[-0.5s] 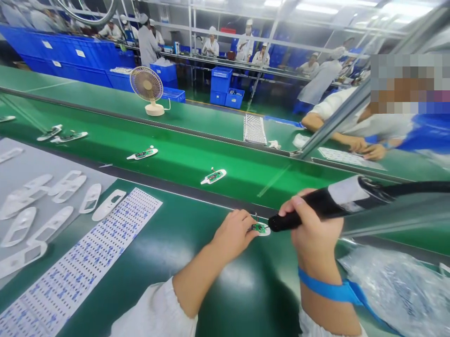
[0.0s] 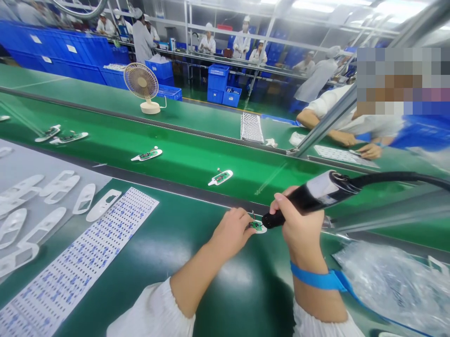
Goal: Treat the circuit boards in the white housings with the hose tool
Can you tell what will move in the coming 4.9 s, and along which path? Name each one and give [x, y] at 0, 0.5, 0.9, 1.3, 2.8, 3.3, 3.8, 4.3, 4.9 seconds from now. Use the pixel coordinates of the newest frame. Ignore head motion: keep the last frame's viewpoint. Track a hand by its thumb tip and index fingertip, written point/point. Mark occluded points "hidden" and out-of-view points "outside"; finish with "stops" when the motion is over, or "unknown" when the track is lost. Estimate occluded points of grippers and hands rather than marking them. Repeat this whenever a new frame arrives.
black electric screwdriver with hose: [309, 198] [316, 200] [417, 218] [382, 210] [393, 213] [337, 205] [322, 202] [315, 201] [373, 212]
white housing with circuit board: [256, 226] [262, 228] [272, 182] [295, 176] stops
white housing with circuit board: [221, 177] [221, 177] [221, 177] [257, 182] [262, 229] [271, 233] [267, 232] [265, 233] [267, 223]
left hand: [254, 228]/[252, 226] [253, 229]/[252, 226] [237, 186]/[235, 184] [245, 183]/[238, 172] [281, 232]/[283, 235] [253, 237]/[253, 227] [255, 239]/[252, 229] [256, 240]/[252, 230] [252, 227]/[248, 215]
right hand: [275, 192]/[283, 202] [280, 194]/[288, 201] [368, 194]/[368, 202] [349, 192]/[348, 201] [364, 201]/[359, 206] [301, 200]/[303, 201] [284, 201]/[291, 205] [278, 203]/[287, 205] [355, 197]/[347, 198]

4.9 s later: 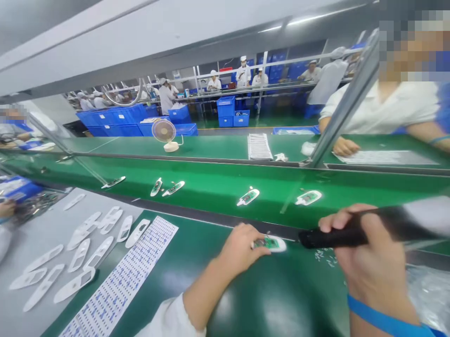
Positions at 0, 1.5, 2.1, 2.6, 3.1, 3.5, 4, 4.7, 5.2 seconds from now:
black electric screwdriver with hose: [380, 227] [342, 224] [328, 221] [315, 220] [310, 219] [317, 219] [432, 242] outside outside
white housing with circuit board: [269, 243] [297, 192] stops
white housing with circuit board: [248, 197] [274, 257] [268, 256] [269, 256] [270, 256] [272, 257] [272, 193] [321, 202] [321, 202]
white housing with circuit board: [174, 188] [174, 188] [174, 188] [174, 188] [174, 188] [174, 188] [174, 188] [207, 232] [203, 241]
white housing with circuit board: [156, 186] [156, 186] [156, 186] [156, 186] [156, 186] [156, 186] [156, 186] [156, 186] [250, 199]
left hand: [269, 251]/[263, 238] [272, 257]/[275, 252] [276, 272]/[272, 251] [272, 267]/[270, 257] [273, 267]/[270, 257] [272, 269]/[269, 259] [272, 195]/[267, 191] [208, 236]/[210, 226] [241, 189]/[237, 191]
right hand: [354, 211]/[351, 212] [316, 216]/[316, 219] [293, 218]/[298, 221] [281, 218]/[288, 221] [273, 222]/[284, 226] [279, 221]/[286, 222] [440, 225]/[405, 226] [421, 217]/[423, 233] [407, 212]/[412, 229]

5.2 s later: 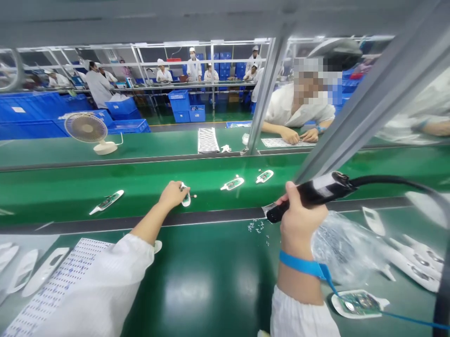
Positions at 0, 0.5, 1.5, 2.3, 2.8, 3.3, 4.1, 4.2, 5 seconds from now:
black electric screwdriver with hose: [309, 196] [312, 195] [251, 199] [224, 204] [219, 205] [221, 205] [287, 190] [281, 192] [260, 195]
white housing with circuit board: [185, 195] [191, 192] [163, 253] [166, 253] [165, 252] [166, 253] [168, 184] [159, 196] [159, 196]
white housing with circuit board: [107, 201] [107, 201] [107, 201] [107, 201] [107, 201] [107, 201] [107, 201] [187, 195] [177, 249]
left hand: [188, 186]/[185, 188] [198, 185]/[194, 181] [212, 240]/[211, 233] [209, 252]/[207, 244] [210, 252]/[208, 244] [210, 252]/[208, 244] [179, 186]/[175, 183] [195, 197]/[188, 190] [211, 252]/[211, 239]
right hand: [286, 181]/[291, 192] [289, 181]/[294, 192] [240, 192]/[239, 196] [204, 211]/[209, 212] [195, 216]/[204, 215] [195, 217]/[205, 214] [262, 184]/[270, 189] [258, 185]/[265, 190] [243, 189]/[249, 194]

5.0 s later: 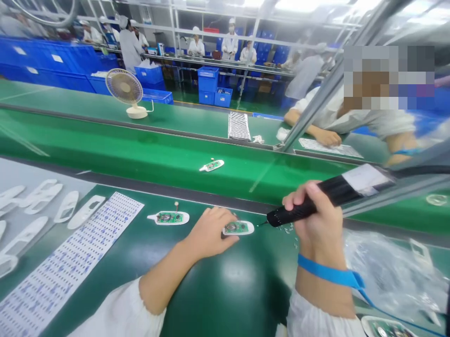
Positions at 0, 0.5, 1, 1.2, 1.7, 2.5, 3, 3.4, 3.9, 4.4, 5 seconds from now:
black electric screwdriver with hose: [329, 195] [298, 192] [295, 191] [297, 192] [301, 196] [291, 192] [282, 192] [288, 192] stops
left hand: [236, 236]/[237, 224] [239, 238]/[237, 225] [238, 237]/[237, 225] [239, 236]/[241, 224] [241, 231]/[244, 233] [239, 236]/[237, 228] stops
right hand: [308, 184]/[308, 191] [275, 186]/[279, 191] [270, 185]/[275, 190] [274, 187]/[276, 192] [282, 191]/[278, 193] [259, 190]/[266, 194] [247, 195]/[257, 197] [253, 196]/[262, 194] [253, 200]/[262, 197] [253, 199]/[263, 198] [250, 201]/[259, 200]

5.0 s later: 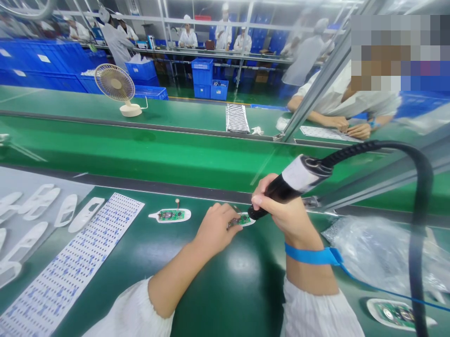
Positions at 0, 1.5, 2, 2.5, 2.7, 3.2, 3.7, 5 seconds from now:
black electric screwdriver with hose: [290, 185] [335, 202] [321, 196] [304, 189] [296, 186] [271, 186] [266, 189] [352, 198]
white housing with circuit board: [171, 215] [171, 215] [171, 215] [172, 218] [197, 219] [231, 227] [231, 225] [223, 157]
white housing with circuit board: [242, 220] [243, 162] stops
left hand: [239, 226]/[239, 221] [283, 220]/[275, 219] [281, 221]/[283, 204] [177, 220]/[173, 207] [199, 228]/[196, 217] [233, 231]/[228, 222] [234, 231]/[228, 223] [226, 162]/[222, 160]
right hand: [251, 194]/[261, 192] [333, 182]/[346, 189] unknown

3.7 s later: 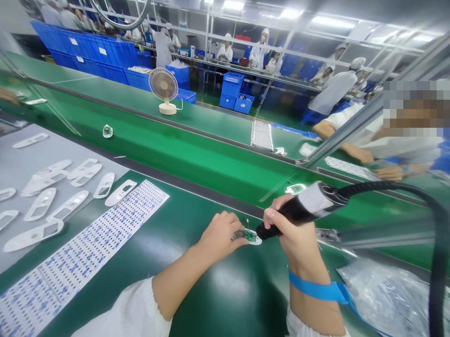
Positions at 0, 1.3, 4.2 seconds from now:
black electric screwdriver with hose: [301, 210] [386, 240] [331, 225]
white housing with circuit board: [247, 236] [247, 169] [306, 184]
white housing with circuit board: [108, 131] [108, 131] [210, 174]
left hand: [248, 242]/[242, 233] [249, 174]/[245, 171] [211, 167]/[207, 162]
right hand: [267, 207]/[275, 210] [363, 216]/[360, 222] [347, 208]/[338, 213]

